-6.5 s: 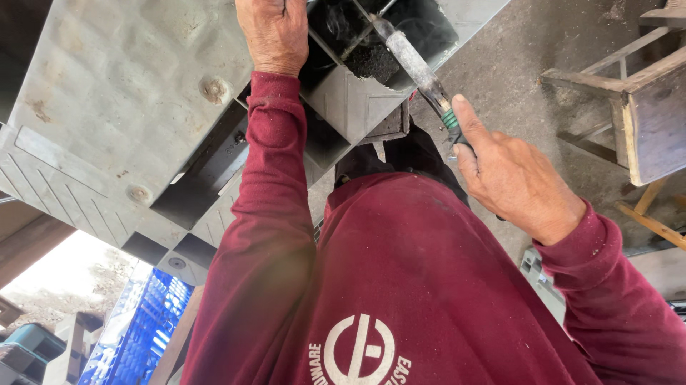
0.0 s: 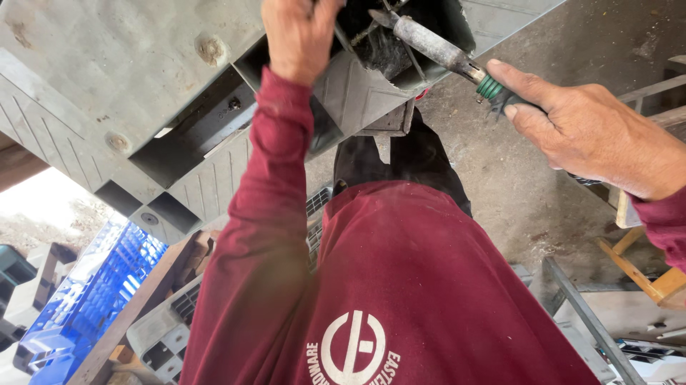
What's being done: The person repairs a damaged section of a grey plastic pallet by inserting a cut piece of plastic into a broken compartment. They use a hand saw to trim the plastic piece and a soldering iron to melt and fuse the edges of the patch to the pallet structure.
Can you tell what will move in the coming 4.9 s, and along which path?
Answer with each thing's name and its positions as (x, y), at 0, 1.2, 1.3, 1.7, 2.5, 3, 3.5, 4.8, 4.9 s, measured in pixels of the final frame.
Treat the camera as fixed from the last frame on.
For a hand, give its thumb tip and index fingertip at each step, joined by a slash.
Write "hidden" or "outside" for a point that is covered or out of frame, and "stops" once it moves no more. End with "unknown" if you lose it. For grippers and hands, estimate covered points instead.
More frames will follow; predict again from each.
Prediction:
soldering iron with green and black handle: (479, 78) (478, 99) (469, 106) (429, 124) (435, 126) (449, 117) (437, 120) (461, 88) (463, 85)
grey plastic patch piece: hidden (326, 8) (326, 10) (326, 14) (330, 9) (331, 5) (330, 12) (310, 2) (308, 5)
right hand: (514, 115)/(504, 66) (503, 148)/(497, 97) (492, 159)/(489, 111) (436, 182)/(447, 121) (440, 184)/(452, 115) (466, 178)/(468, 111) (448, 177)/(459, 113) (493, 116)/(470, 85) (502, 100)/(472, 84)

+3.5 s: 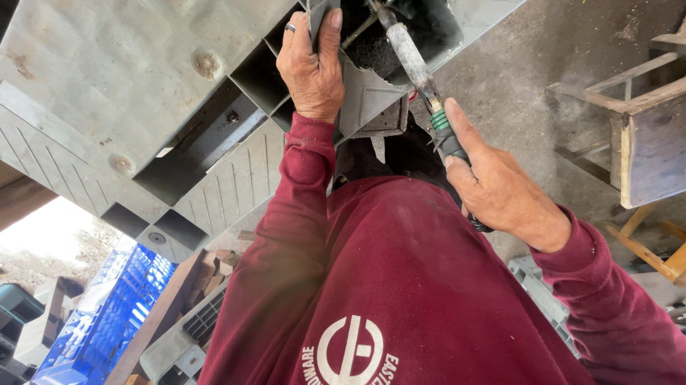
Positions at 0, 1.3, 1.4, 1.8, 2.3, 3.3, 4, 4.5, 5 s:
soldering iron with green and black handle: (435, 109) (455, 76) (457, 73) (464, 73) (460, 77) (466, 64) (464, 109) outside outside
grey plastic patch piece: (320, 15) (301, 7) (299, 9) (302, 15) (298, 11) (295, 15) (307, 27) (359, 7) (370, 9)
left hand: (335, 15)/(330, 20) (313, 18)/(301, 5) (311, 19)/(299, 5) (313, 17)/(296, 6) (311, 16)/(296, 6) (306, 19)/(297, 11) (307, 29)/(305, 19) (355, 16)/(343, 6) (357, 22)/(350, 14)
right hand: (451, 164)/(456, 100) (490, 99)/(463, 73) (497, 83)/(466, 72) (517, 66)/(473, 72) (511, 71)/(469, 78) (515, 59)/(470, 64) (486, 162)/(461, 127) (509, 65)/(509, 35) outside

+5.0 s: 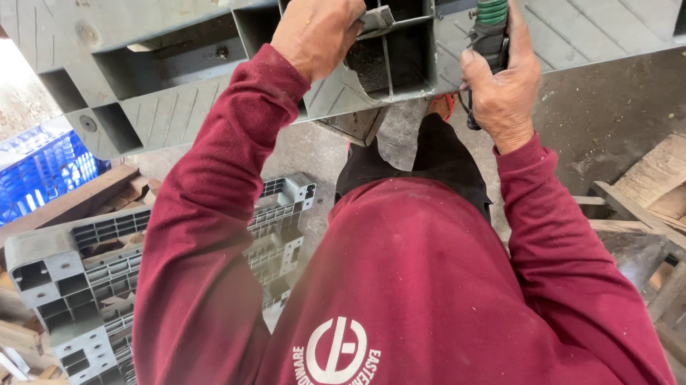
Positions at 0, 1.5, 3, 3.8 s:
soldering iron with green and black handle: (492, 11) (494, 35) stops
grey plastic patch piece: (374, 19) (386, 19) (387, 23) hidden
right hand: (468, 54)/(503, 4) (470, 44)/(489, 16) (474, 44)/(491, 17) (473, 43)/(487, 22)

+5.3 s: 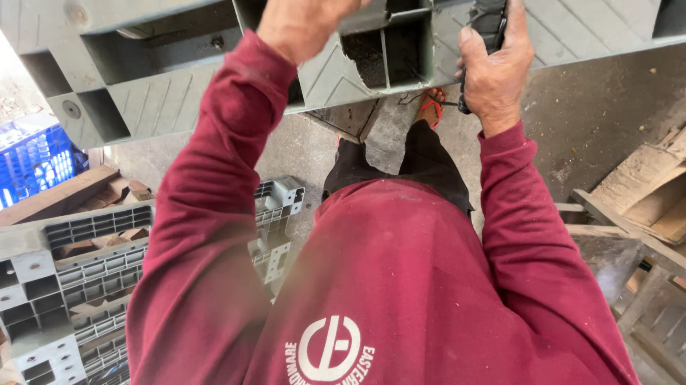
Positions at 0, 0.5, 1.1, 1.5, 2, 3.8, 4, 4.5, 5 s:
soldering iron with green and black handle: (489, 15) (491, 17) (493, 24) (490, 27) (491, 31) (491, 18) outside outside outside
grey plastic patch piece: hidden (390, 14) (351, 8) (372, 19) hidden hidden (362, 23) (354, 4) outside
right hand: (468, 31)/outside (469, 32)/(487, 5) (470, 29)/(480, 26) (469, 30)/(479, 24) (470, 32)/(479, 26) (471, 29)/(487, 7) (470, 33)/outside (519, 29)/outside (506, 17)/outside

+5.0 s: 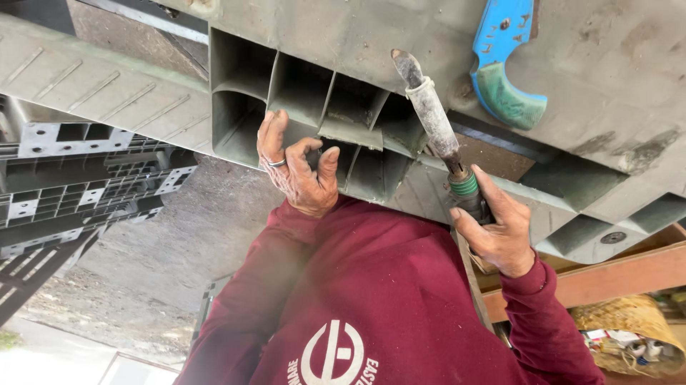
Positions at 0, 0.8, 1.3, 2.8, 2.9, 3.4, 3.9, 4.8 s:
soldering iron with green and black handle: (456, 168) (439, 171) (444, 166) (452, 176) (468, 174) (596, 201) (536, 191) (484, 183)
grey plastic patch piece: (345, 133) (339, 132) (348, 127) hidden (346, 137) (361, 136) (363, 138) (367, 138)
left hand: (338, 148)/(314, 140) (320, 138)/(304, 136) (336, 134)/(340, 123) unknown
right hand: (455, 208)/(477, 165) (454, 209)/(459, 164) (457, 205)/(461, 157) (465, 223)/(458, 176) (487, 232)/(476, 180) (646, 262)/(635, 189) (581, 252)/(571, 181) (525, 243)/(512, 168)

